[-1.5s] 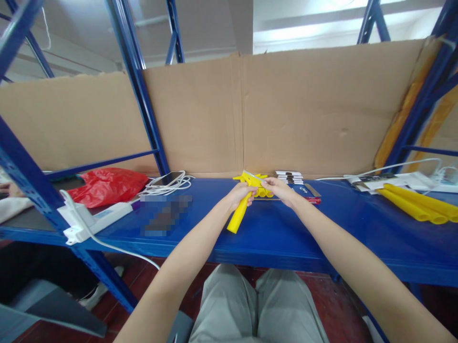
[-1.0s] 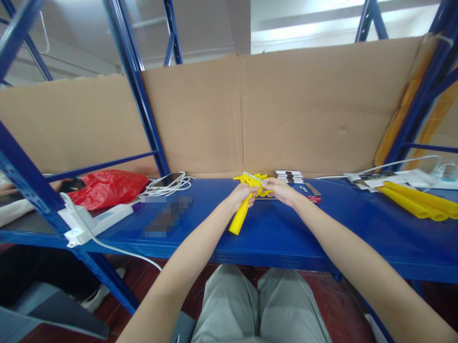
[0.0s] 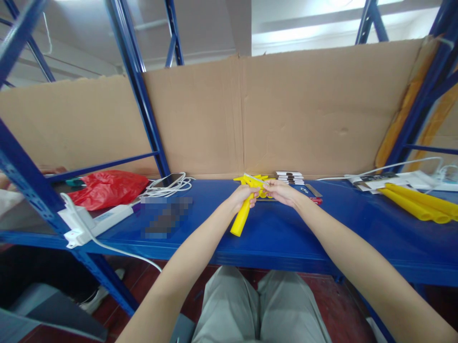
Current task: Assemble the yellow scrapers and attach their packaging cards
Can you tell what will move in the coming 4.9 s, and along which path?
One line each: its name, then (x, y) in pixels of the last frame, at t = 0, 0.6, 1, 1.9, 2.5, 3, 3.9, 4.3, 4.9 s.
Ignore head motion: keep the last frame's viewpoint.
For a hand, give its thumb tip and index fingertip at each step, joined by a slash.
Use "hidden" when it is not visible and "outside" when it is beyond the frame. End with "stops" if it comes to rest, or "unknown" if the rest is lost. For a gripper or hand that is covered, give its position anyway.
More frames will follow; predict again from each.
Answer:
yellow plastic scraper: (245, 206) (245, 206) (244, 206) (244, 207) (245, 206) (239, 201) (235, 203) stops
red-handled screwdriver: (311, 200) (311, 200) (311, 200) (311, 200) (311, 200) (311, 200) (289, 198) (292, 190) (292, 189)
left hand: (259, 190)/(258, 191) (261, 191)/(258, 192) (261, 191)/(259, 192) (260, 193)/(258, 192) (259, 191)/(257, 191) (250, 187)/(250, 189) (246, 189)/(245, 189) stops
right hand: (259, 188)/(262, 186) (260, 189)/(262, 187) (260, 190)/(262, 187) (259, 189)/(264, 186) (258, 186)/(264, 186) (278, 176)/(278, 176) (296, 201)/(296, 201) (298, 194)/(298, 193) (298, 192)/(299, 192)

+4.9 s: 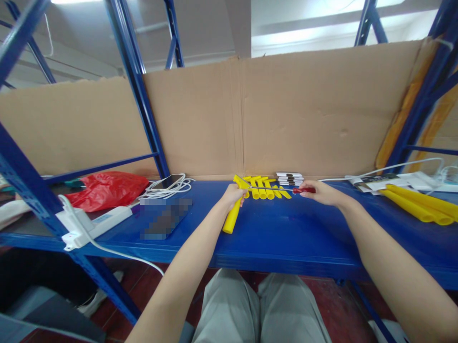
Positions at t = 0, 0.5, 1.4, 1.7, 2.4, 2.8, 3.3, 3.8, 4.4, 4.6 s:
right hand: (298, 194)/(299, 193) (299, 191)/(297, 191) (298, 183)/(293, 180) (298, 185)/(294, 182) (296, 192)/(294, 191) (293, 194)/(292, 193) (293, 193)/(293, 194) (292, 193)/(292, 193) (294, 190)/(291, 190) (291, 189)/(289, 188)

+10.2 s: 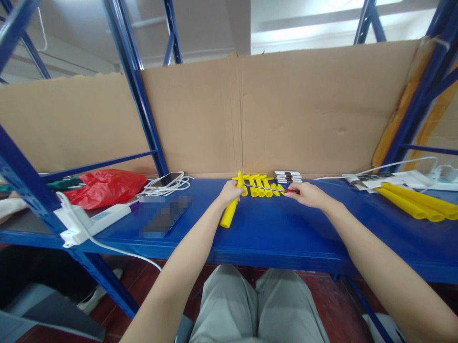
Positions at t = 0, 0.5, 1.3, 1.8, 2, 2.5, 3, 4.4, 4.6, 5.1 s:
red-handled screwdriver: (285, 191) (284, 191) (284, 192) (285, 192) (285, 192) (285, 192) (284, 191) (297, 202) (297, 200) (295, 197)
right hand: (285, 194)/(289, 195) (286, 193)/(289, 195) (285, 196)/(289, 197) (284, 195)/(286, 196) (285, 194)/(287, 196) (285, 194)/(287, 196) (285, 193)/(288, 196) (299, 207)/(299, 205) (298, 204)/(299, 203) (301, 189)/(301, 192)

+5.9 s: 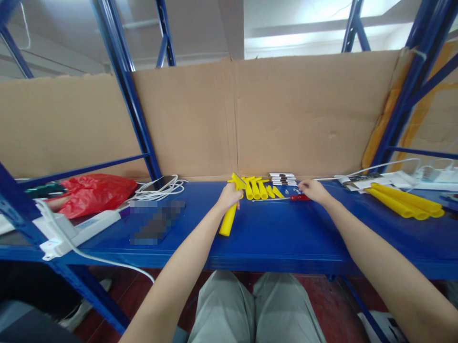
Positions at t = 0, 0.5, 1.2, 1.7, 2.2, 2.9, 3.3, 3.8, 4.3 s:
yellow plastic scraper: (232, 206) (233, 207) (234, 208) (235, 209) (235, 209) (239, 207) (236, 201) stops
left hand: (240, 194)/(244, 193) (242, 195)/(247, 192) (242, 195)/(248, 193) (248, 199)/(252, 198) (249, 200)/(252, 201) (256, 198)/(258, 190) (243, 196)/(252, 184) (246, 197)/(255, 187) (247, 194)/(256, 186)
right hand: (300, 187)/(295, 189) (289, 190)/(291, 192) (288, 193)/(288, 196) (285, 194)/(286, 194) unknown

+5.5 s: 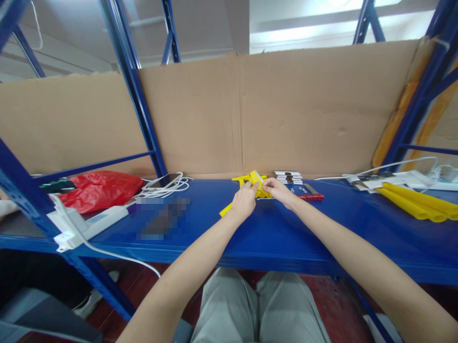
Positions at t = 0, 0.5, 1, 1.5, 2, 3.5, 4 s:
yellow plastic scraper: (241, 195) (241, 195) (247, 193) (247, 194) (249, 193) (251, 199) (252, 201)
left hand: (251, 193)/(258, 184) (251, 193)/(259, 183) (253, 196)/(263, 183) (254, 196)/(265, 184) (250, 195)/(266, 183) (262, 191)/(257, 176) (263, 195)/(259, 180)
right hand: (262, 187)/(264, 187) (262, 188)/(265, 185) (265, 185)/(269, 182) (268, 183)/(269, 181) (288, 176)/(289, 172) (305, 189)/(308, 191) (302, 192)/(306, 191)

